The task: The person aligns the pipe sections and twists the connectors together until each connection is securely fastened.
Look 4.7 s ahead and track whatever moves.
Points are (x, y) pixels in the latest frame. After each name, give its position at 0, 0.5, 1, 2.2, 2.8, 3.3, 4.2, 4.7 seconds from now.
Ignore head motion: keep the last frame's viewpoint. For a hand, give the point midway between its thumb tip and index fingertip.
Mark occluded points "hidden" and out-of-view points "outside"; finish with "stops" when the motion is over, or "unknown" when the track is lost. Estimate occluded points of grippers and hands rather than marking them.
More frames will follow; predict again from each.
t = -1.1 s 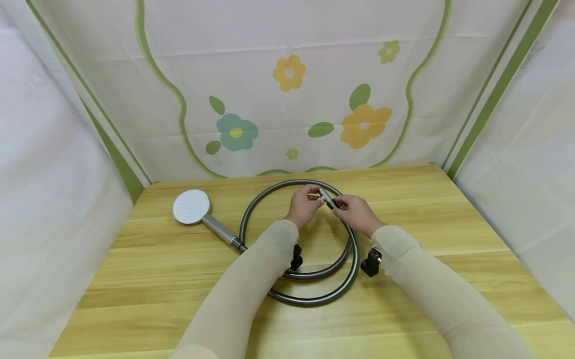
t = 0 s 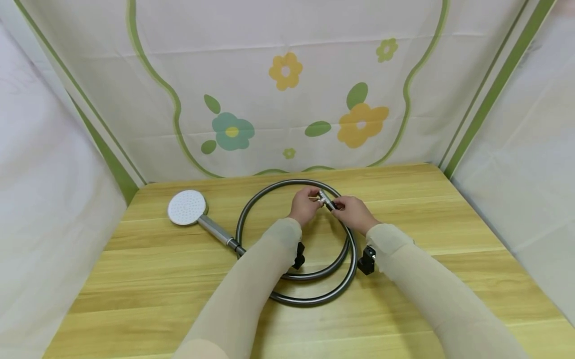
left hand: (323, 198) (322, 200) (322, 202) (322, 203) (323, 203) (323, 203) (314, 201) (300, 192)

